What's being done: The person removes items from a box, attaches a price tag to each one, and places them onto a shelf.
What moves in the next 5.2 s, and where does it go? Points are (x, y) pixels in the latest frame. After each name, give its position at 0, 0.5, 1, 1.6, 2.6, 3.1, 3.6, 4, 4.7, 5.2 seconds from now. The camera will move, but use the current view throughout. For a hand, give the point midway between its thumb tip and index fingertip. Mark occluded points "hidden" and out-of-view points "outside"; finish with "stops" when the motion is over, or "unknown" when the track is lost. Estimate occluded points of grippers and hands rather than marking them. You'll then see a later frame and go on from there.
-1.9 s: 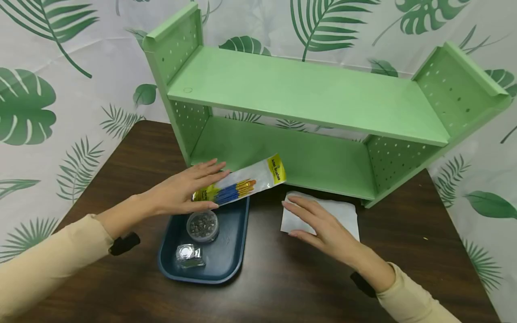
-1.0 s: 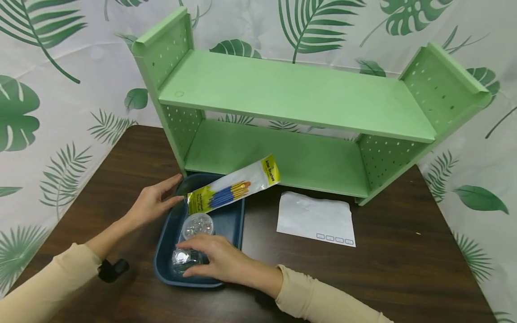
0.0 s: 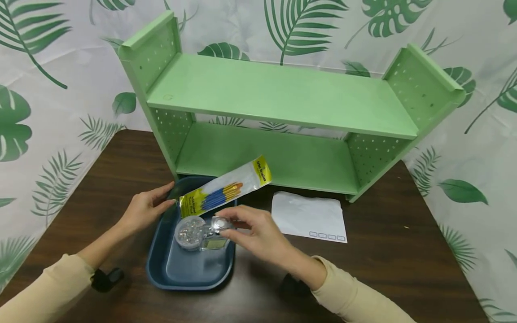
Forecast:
glass perfume bottle: (216, 235) (289, 233) (297, 244) stops
left hand: (176, 193) (177, 192) (177, 192) (177, 192) (176, 193) (176, 193) (177, 192) (196, 181) (273, 212) (274, 211)
right hand: (223, 227) (297, 225) (304, 238) (306, 241) (340, 210) stops

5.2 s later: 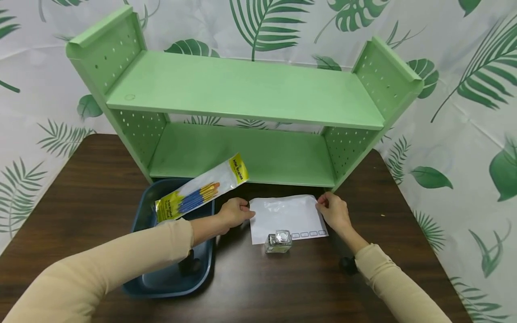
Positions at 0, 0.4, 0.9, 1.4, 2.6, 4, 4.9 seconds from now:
white label sheet: (287, 218) (286, 214) (296, 193) (289, 175) (280, 179) (280, 187) (299, 212)
small blue-bordered price sticker: (296, 235) (293, 234) (300, 216) (284, 195) (275, 200) (281, 211) (269, 205)
left hand: (253, 209) (254, 205) (259, 194) (272, 200) (279, 195) (279, 210) (267, 204)
right hand: (321, 204) (323, 202) (336, 190) (333, 182) (324, 184) (324, 189) (337, 203)

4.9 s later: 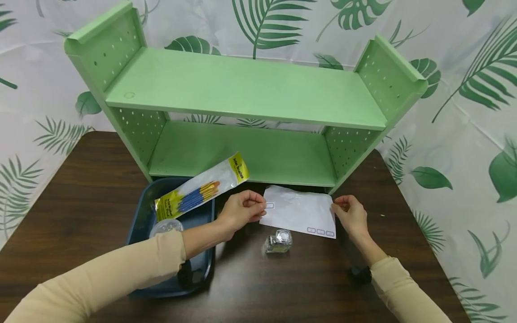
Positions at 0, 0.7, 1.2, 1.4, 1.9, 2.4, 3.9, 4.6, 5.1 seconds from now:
small blue-bordered price sticker: (270, 205) (285, 211) (281, 239) (279, 247) (280, 247) (280, 246) (279, 242) hidden hidden
left hand: (268, 204) (284, 210) (279, 238) (278, 245) (279, 247) (279, 246) (275, 240) stops
right hand: (337, 203) (294, 211) (288, 241) (287, 249) (287, 249) (287, 245) (286, 237) (346, 180) (368, 147)

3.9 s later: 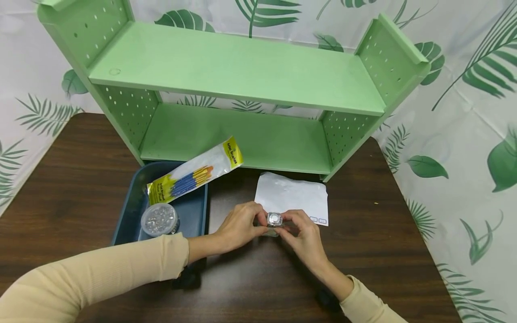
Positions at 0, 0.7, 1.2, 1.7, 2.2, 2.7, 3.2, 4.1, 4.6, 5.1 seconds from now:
glass perfume bottle: (273, 224) (272, 226) (272, 227) (271, 224) (290, 175) (322, 75) (323, 70) stops
small blue-bordered price sticker: (272, 230) hidden hidden hidden (291, 175) (324, 70) (326, 64) stops
left hand: (268, 228) (272, 224) (272, 226) (272, 222) (290, 171) (325, 62) (329, 55) (332, 57) (324, 51) (271, 73)
right hand: (279, 225) (342, 169) (365, 135) (365, 135) (366, 137) stops

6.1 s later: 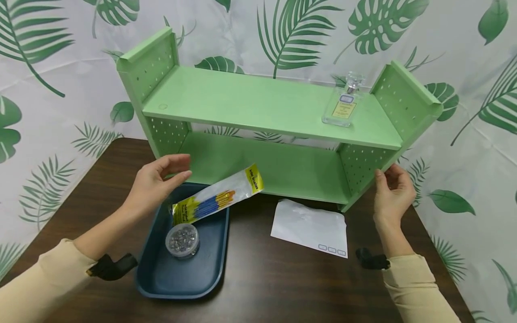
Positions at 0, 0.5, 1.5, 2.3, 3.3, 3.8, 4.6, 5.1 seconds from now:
left hand: (192, 165) (173, 181) (171, 194) stops
right hand: (382, 164) (382, 164) (382, 164) (383, 165) (291, 181) (200, 228) (184, 237) (185, 238)

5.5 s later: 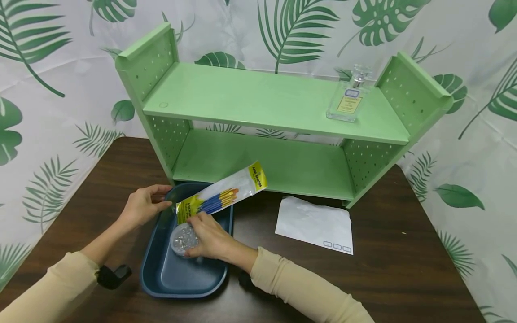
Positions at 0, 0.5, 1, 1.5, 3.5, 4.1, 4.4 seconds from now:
round clear container of silver pins: (185, 240) (185, 239) (191, 230) (252, 223) (293, 258) stops
right hand: (189, 238) (189, 238) (195, 228) (256, 222) (297, 256) (312, 235) (337, 219)

